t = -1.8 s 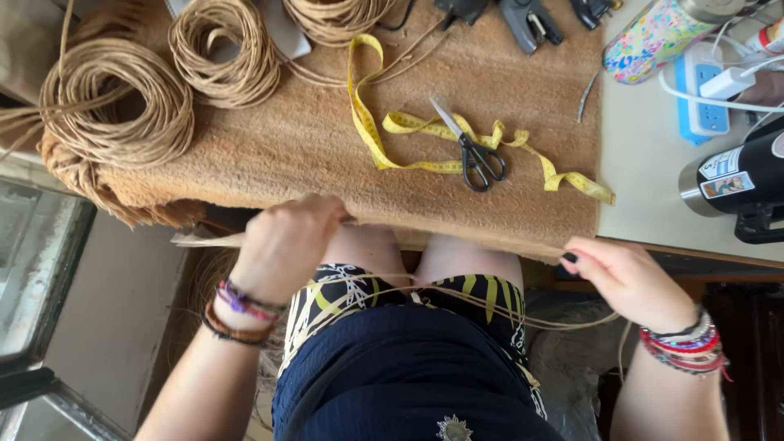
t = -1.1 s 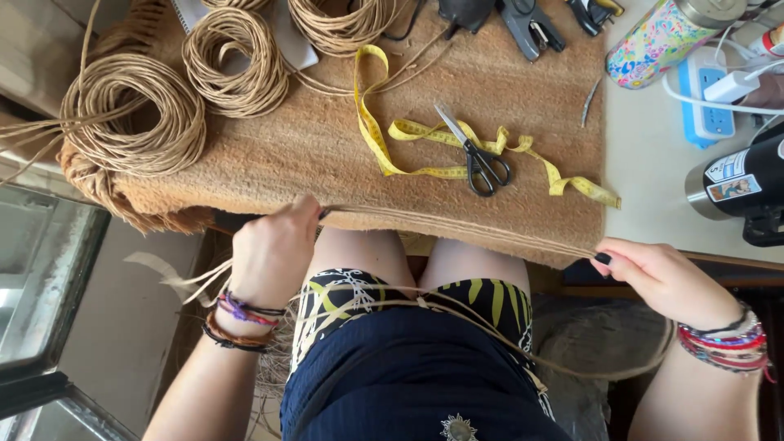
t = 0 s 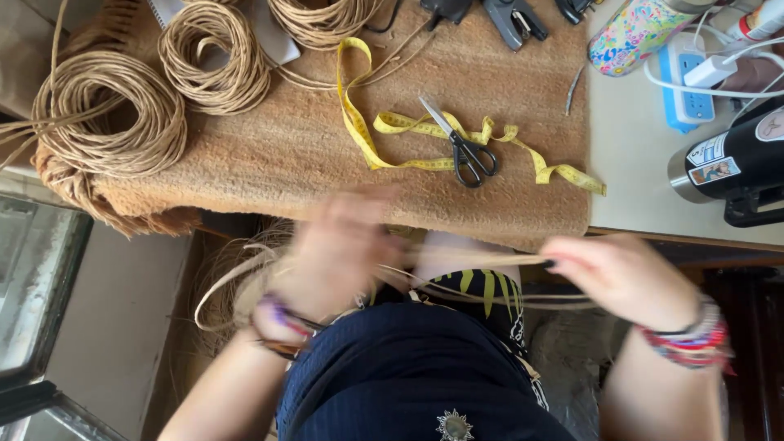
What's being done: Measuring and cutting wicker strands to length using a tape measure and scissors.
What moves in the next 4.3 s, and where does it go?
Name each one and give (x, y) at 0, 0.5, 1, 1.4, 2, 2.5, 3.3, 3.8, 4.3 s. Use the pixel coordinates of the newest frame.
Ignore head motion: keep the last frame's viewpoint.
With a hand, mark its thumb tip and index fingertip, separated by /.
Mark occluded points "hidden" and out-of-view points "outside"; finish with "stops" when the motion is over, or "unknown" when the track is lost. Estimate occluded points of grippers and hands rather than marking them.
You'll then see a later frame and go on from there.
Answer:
bunch of long wicker strands: (472, 258) (461, 219) (482, 269) (457, 216) (480, 237) (460, 229) (454, 207) (465, 228) (473, 250)
left hand: (396, 252)/(392, 197) (321, 213)/(335, 206) (490, 281)/(477, 254) (276, 184)/(296, 188) (408, 237)/(424, 233) (328, 229)/(323, 189) (321, 224)/(326, 202) (341, 240)/(367, 216) (484, 282)/(471, 230)
right hand: (554, 266)/(543, 258) (608, 249)/(597, 257) (494, 274)/(498, 277) (637, 258)/(620, 257) (557, 261)/(546, 244) (582, 268)/(570, 251) (613, 256)/(602, 253) (588, 247)/(568, 236) (485, 260)/(480, 259)

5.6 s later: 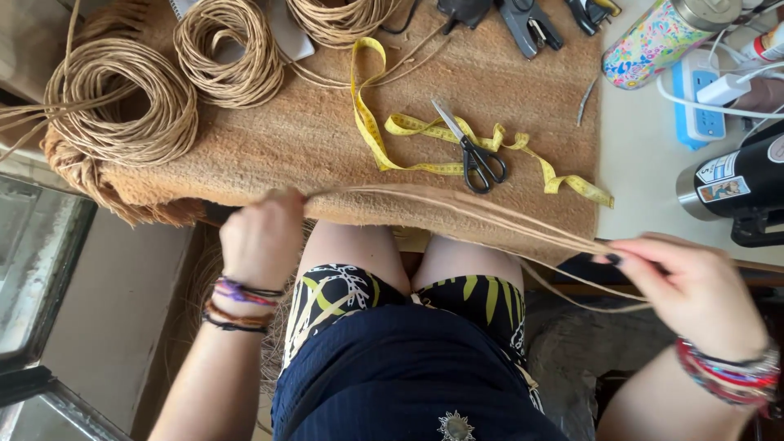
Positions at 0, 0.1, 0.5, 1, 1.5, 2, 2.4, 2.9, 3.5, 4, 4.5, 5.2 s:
black-handled scissors: (472, 151) (472, 151) (472, 151) (472, 151) (472, 151) (472, 151) (472, 151) (472, 151) (472, 151) (472, 151) (474, 153) (474, 239)
bunch of long wicker strands: (453, 205) (470, 254) (472, 220) (478, 261) (465, 242) (463, 225) (482, 264) (449, 221) (457, 239) (463, 252) (433, 217) (410, 217)
left hand: (297, 205)/(306, 200) (408, 268)/(414, 248) (335, 221)/(350, 211) (501, 286)/(480, 255) (334, 243)/(368, 212) (340, 213)/(337, 223) (495, 290)/(485, 232) (335, 211)/(330, 223) (379, 246)/(384, 240) (433, 279)/(415, 224) (425, 227)/(426, 226) (396, 232)/(398, 242)
right hand: (619, 260)/(603, 252) (542, 265)/(527, 255) (620, 251)/(603, 244) (490, 272)/(479, 259) (588, 270)/(573, 259) (603, 256)/(589, 258) (497, 263)/(498, 266) (578, 246)/(562, 237) (546, 250)/(529, 241) (510, 250)/(496, 249) (491, 185)/(494, 150) (484, 283)/(461, 276)

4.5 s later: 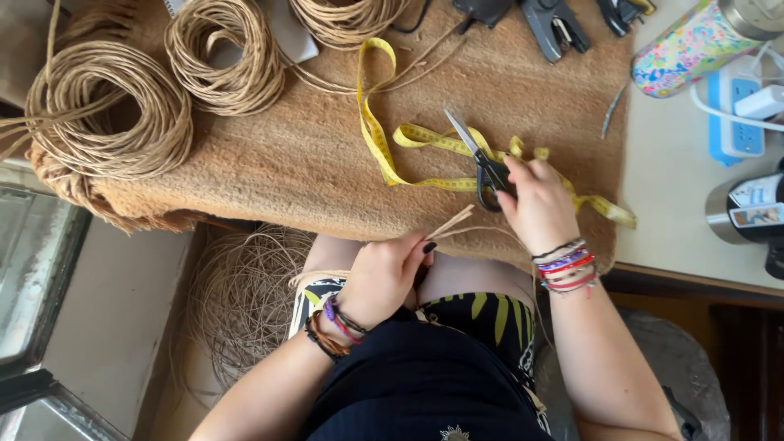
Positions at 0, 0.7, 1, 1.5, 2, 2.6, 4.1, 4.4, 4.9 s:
black-handled scissors: (485, 164) (484, 276) (470, 276) (475, 293) (481, 178) stops
bunch of long wicker strands: (439, 233) (414, 236) (428, 266) (442, 283) (419, 252) (411, 217) (466, 288) (480, 271) (473, 315)
left hand: (430, 244)/(431, 242) (399, 252)/(400, 262) (410, 280)/(410, 286) (427, 292)/(419, 321) (409, 269)/(409, 298) (413, 221)/(425, 193) (475, 311)/(466, 271) (416, 261)/(418, 267) (450, 329)/(448, 262)
right hand: (501, 195)/(506, 159) (492, 316)/(467, 300) (472, 308)/(450, 293) (481, 323)/(468, 321) (504, 193)/(498, 187) (460, 262)/(444, 253) (483, 286)/(481, 297) (540, 293)/(527, 275) (519, 314)/(518, 316)

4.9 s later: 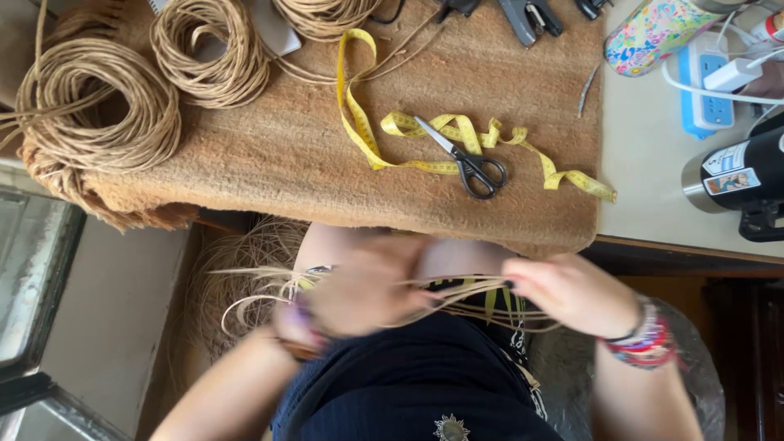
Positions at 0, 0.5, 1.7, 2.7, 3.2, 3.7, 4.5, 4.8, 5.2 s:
bunch of long wicker strands: (466, 288) (465, 241) (481, 271) (470, 245) (489, 283) (469, 234) (465, 230) (487, 270) (468, 232)
left hand: (442, 298)/(439, 238) (323, 229)/(331, 219) (486, 311)/(485, 249) (390, 239)/(395, 232) (480, 307)/(484, 232) (314, 211)/(298, 223) (325, 207)/(315, 214) (506, 308)/(489, 238) (326, 212)/(316, 216)
right hand: (510, 286)/(509, 289) (600, 277)/(582, 267) (497, 276)/(509, 280) (566, 268)/(549, 249) (520, 290)/(530, 294) (637, 283)/(625, 289) (616, 275)/(603, 277) (497, 273)/(500, 274) (629, 268)/(617, 277)

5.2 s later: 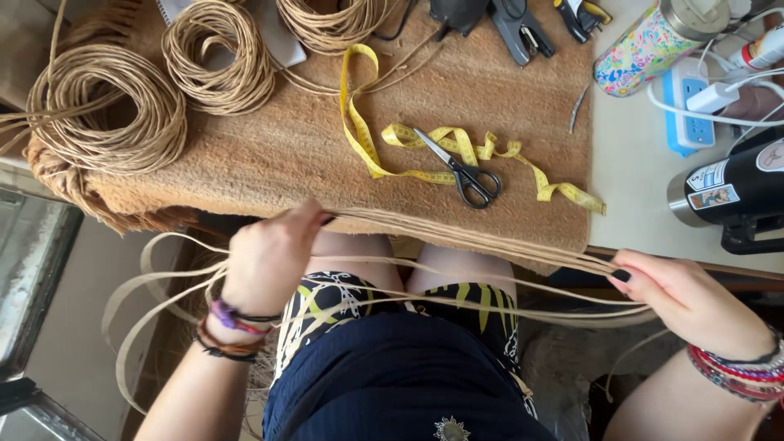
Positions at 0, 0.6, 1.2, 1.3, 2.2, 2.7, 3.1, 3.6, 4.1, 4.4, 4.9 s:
bunch of long wicker strands: (466, 238) (478, 254) (484, 280) (486, 268) (477, 241) (489, 276) (473, 234) (477, 235) (488, 278) (464, 225) (483, 258)
left hand: (327, 215)/(318, 219) (397, 248)/(397, 248) (493, 301)/(476, 269) (444, 274)/(447, 266) (342, 223)/(345, 223) (492, 286)/(468, 273) (342, 218)/(321, 225) (327, 247)/(362, 225) (483, 284)/(474, 268) (333, 214)/(326, 214) (429, 264)/(449, 258)
right hand: (621, 276)/(610, 285) (570, 272)/(559, 249) (490, 282)/(500, 287) (529, 281)/(524, 275) (611, 277)/(596, 262) (507, 281)/(503, 281) (614, 277)/(607, 280) (605, 268)/(592, 253) (506, 280)/(499, 276) (609, 265)/(597, 272) (539, 272)/(525, 254)

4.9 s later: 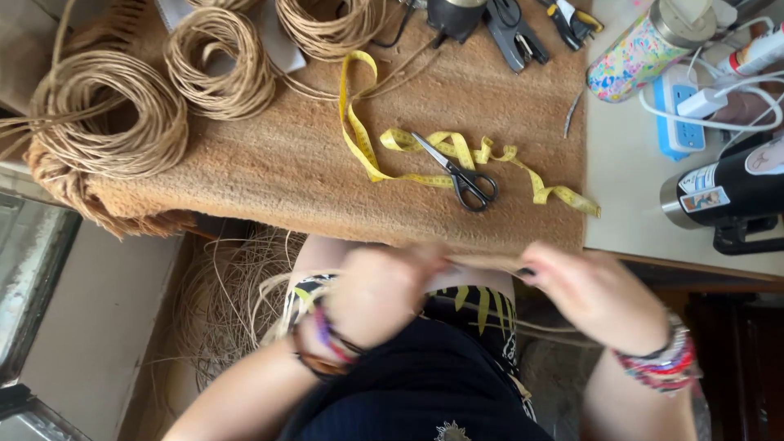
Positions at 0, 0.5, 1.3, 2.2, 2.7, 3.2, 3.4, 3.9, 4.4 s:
black-handled scissors: (459, 175) (459, 175) (459, 175) (492, 194) (469, 261) (469, 251) (473, 194) (461, 166) (461, 166)
bunch of long wicker strands: (480, 262) (466, 277) (447, 269) (384, 219) (412, 244) (406, 244) (399, 239) (409, 257) (420, 197)
left hand: (427, 269)/(447, 263) (459, 296)/(477, 270) (381, 260)/(382, 235) (372, 232)/(381, 241) (397, 258)/(400, 261) (389, 257)/(395, 260) (381, 250)/(388, 256) (403, 269)/(406, 266) (351, 227)/(352, 225)
right hand: (535, 277)/(522, 259) (496, 281)/(499, 283) (515, 277)/(486, 257) (495, 231)/(497, 197) (466, 288)/(443, 279) (451, 282)/(456, 273) (465, 231)/(482, 203) (437, 252)/(409, 207) (517, 238)/(515, 271)

